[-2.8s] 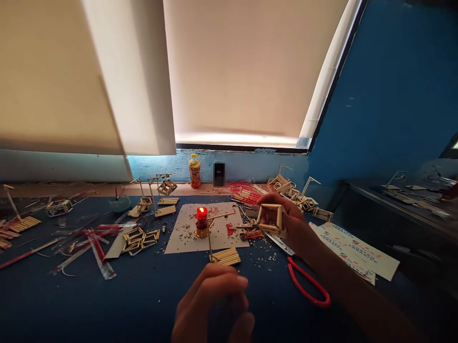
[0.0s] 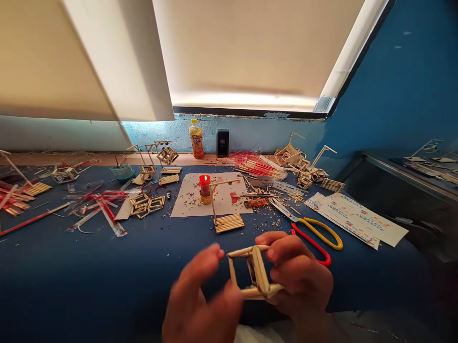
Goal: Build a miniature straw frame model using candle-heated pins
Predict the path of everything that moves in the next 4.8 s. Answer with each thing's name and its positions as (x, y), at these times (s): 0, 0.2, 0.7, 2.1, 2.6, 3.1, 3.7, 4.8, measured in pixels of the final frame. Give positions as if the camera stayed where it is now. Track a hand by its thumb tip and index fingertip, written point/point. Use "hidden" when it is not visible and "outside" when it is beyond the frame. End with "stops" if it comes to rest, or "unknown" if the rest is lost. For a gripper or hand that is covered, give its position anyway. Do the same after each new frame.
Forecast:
small wooden stick cube frame: (252, 272) (245, 266) (246, 265) (243, 276) (245, 272) (244, 279) (243, 278) (239, 282)
right hand: (265, 296)/(273, 283) (257, 288)/(264, 287) (284, 278)/(283, 259) (254, 312)/(257, 322) (244, 282)/(248, 294) (256, 298)/(254, 303) (259, 296)/(273, 306) unknown

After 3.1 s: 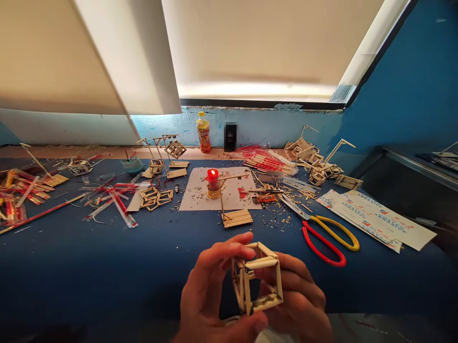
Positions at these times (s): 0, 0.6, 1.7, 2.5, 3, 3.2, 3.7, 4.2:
small wooden stick cube frame: (257, 278) (256, 277) (251, 281) (258, 275) (250, 287) (246, 282) (259, 271) (255, 278)
left hand: (266, 327)/(236, 253) (256, 300)/(250, 250) (266, 319)/(241, 245) (247, 283)/(254, 241) (230, 252)/(268, 265) (236, 243)/(270, 299) (241, 253)/(261, 263) (260, 268)/(253, 258)
right hand: (269, 297)/(267, 303) (275, 298)/(290, 310) unknown

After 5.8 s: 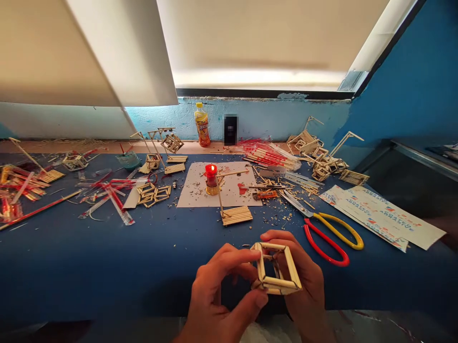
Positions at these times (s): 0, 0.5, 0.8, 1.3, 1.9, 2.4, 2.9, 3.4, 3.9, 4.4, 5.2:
small wooden stick cube frame: (276, 268) (273, 263) (268, 260) (268, 253) (235, 249) (230, 244) (242, 246) (250, 225) (285, 219) (276, 219) (265, 273)
left hand: (266, 293)/(260, 258) (259, 280)/(265, 266) (262, 272)/(268, 261) (259, 282)/(244, 233) (254, 265)/(243, 227) (215, 224)/(243, 222) (255, 267)/(244, 222) (223, 218)/(240, 193) (268, 248)/(260, 223) (272, 248)/(266, 231) (251, 298)/(262, 228)
right hand: (279, 254)/(264, 252) (277, 251)/(264, 254) (278, 248)/(269, 261) (282, 265)/(273, 256) (319, 228)/(322, 222) (318, 229)/(324, 222) (288, 276)/(284, 254) (266, 240)/(266, 210) (321, 228)/(287, 179) (302, 215)/(273, 188) (288, 280)/(268, 271)

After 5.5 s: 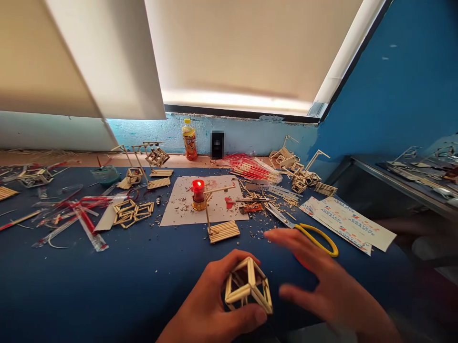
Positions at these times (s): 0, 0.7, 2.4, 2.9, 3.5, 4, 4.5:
small wooden stick cube frame: (248, 288) (229, 255) (229, 268) (225, 266) (236, 266) (244, 263) (238, 263)
scissors with red and yellow handles: (295, 228) (301, 238) (330, 237) (350, 232) (296, 264) (296, 266) (297, 272)
left hand: (264, 316)/(255, 265) (242, 257)/(234, 237) (247, 277)/(235, 244) (249, 284)/(231, 240) (266, 309)/(247, 253) (277, 299)/(251, 247) (273, 295)/(251, 251)
right hand: (279, 277)/(267, 235) (314, 253)/(316, 250) (334, 242)/(343, 247) (339, 241)/(333, 234) (316, 281)/(291, 237) (312, 284)/(289, 250) (322, 270)/(309, 277)

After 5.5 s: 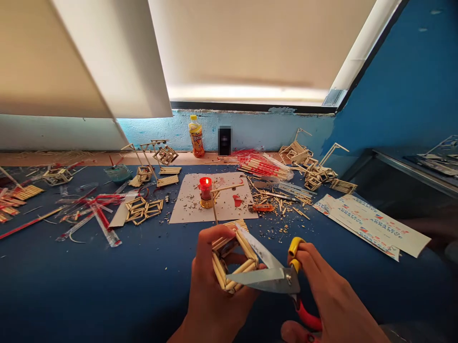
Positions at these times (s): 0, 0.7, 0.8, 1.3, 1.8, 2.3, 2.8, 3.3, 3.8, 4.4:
small wooden stick cube frame: (233, 261) (233, 268) (230, 266) (221, 261) (218, 267) (224, 256) (226, 258) (228, 250) (235, 247) (223, 243)
scissors with red and yellow handles: (291, 279) (293, 281) (291, 276) (283, 282) (276, 277) (291, 264) (288, 259) (292, 259) (286, 258) (286, 266)
left hand: (271, 280)/(233, 239) (273, 279)/(235, 253) (269, 265)/(235, 251) (250, 258)/(212, 233) (243, 258)/(205, 239) (256, 280)/(230, 234) (257, 289)/(240, 239) (259, 270)/(240, 233) (258, 259)/(239, 229) (251, 256)/(221, 219)
right hand: (296, 306)/(291, 269) (293, 281)/(298, 274) (299, 275)/(299, 279) (290, 309)/(285, 282) (264, 287)/(280, 277) (277, 281)/(288, 260) (282, 270)/(291, 245) (319, 257)/(305, 251) (285, 259)/(304, 267) (270, 286)/(283, 259)

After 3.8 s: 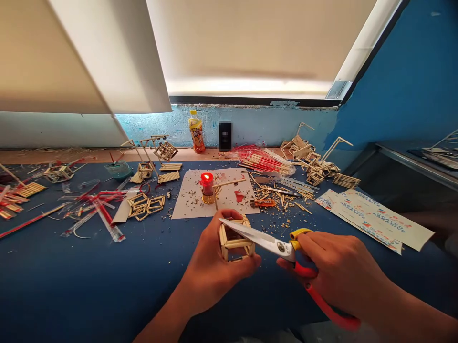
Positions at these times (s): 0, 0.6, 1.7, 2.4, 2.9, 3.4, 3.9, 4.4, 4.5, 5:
small wooden stick cube frame: (237, 241) (225, 237) (228, 258) (229, 261) (228, 258) (236, 259) (245, 274) (243, 278) (242, 274) (236, 265)
scissors with red and yellow handles: (288, 251) (288, 258) (285, 266) (282, 260) (283, 257) (294, 261) (302, 273) (307, 279) (305, 275) (301, 258)
left hand: (260, 252)/(241, 223) (253, 250)/(223, 213) (252, 279)/(237, 237) (253, 262)/(236, 238) (254, 259)/(237, 235) (261, 305)/(253, 248) outside/(263, 272) outside/(262, 280) outside/(260, 277) (255, 310)/(250, 254)
right hand: (286, 252)/(306, 259) (272, 278)/(285, 252) (276, 279)/(284, 255) (269, 271)/(281, 249) (272, 263)/(289, 260) (294, 280)/(291, 247) (302, 286)/(301, 253) (319, 260)/(307, 254) (319, 254)/(315, 257) (295, 283)/(314, 284)

